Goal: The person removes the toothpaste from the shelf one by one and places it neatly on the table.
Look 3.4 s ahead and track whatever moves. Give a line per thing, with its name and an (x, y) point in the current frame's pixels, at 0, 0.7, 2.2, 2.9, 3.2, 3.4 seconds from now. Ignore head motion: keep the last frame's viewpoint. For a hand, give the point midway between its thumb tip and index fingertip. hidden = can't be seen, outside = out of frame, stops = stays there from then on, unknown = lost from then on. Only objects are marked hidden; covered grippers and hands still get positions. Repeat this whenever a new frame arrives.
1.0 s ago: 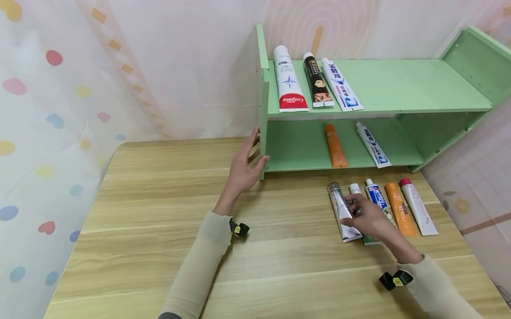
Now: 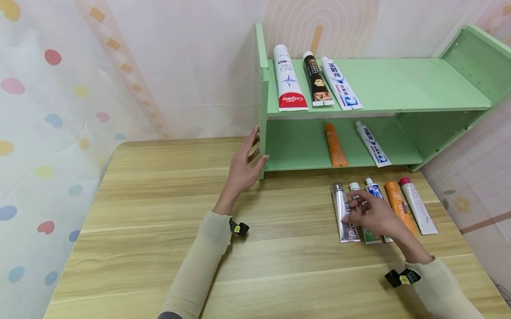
right hand: (331, 205) (336, 186) (360, 112) (353, 79) (344, 73) (339, 71)

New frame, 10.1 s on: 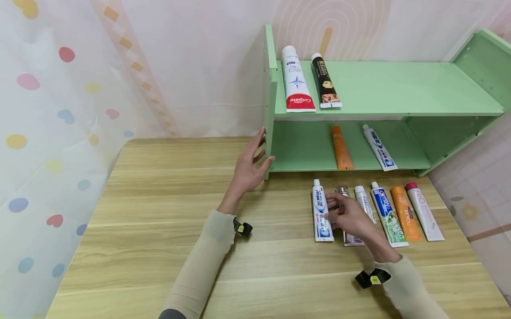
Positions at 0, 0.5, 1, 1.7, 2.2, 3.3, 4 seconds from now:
right hand: (312, 205) (311, 206) (316, 206) (316, 188) (324, 168) (317, 114) (299, 99)

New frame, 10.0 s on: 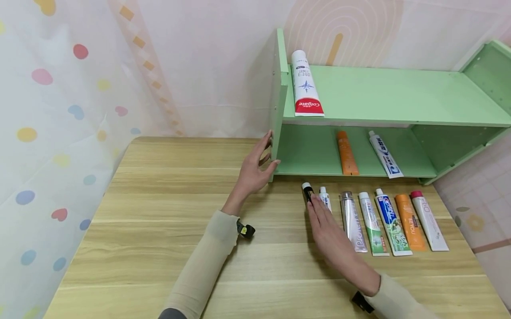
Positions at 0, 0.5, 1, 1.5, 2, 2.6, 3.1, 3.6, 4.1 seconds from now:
black toothpaste tube: (309, 196) (308, 201) (308, 203) (309, 214) (312, 220) stops
right hand: (307, 213) (299, 225) (297, 232) (291, 232) (287, 224) (288, 211) (291, 194) (293, 174) (292, 148)

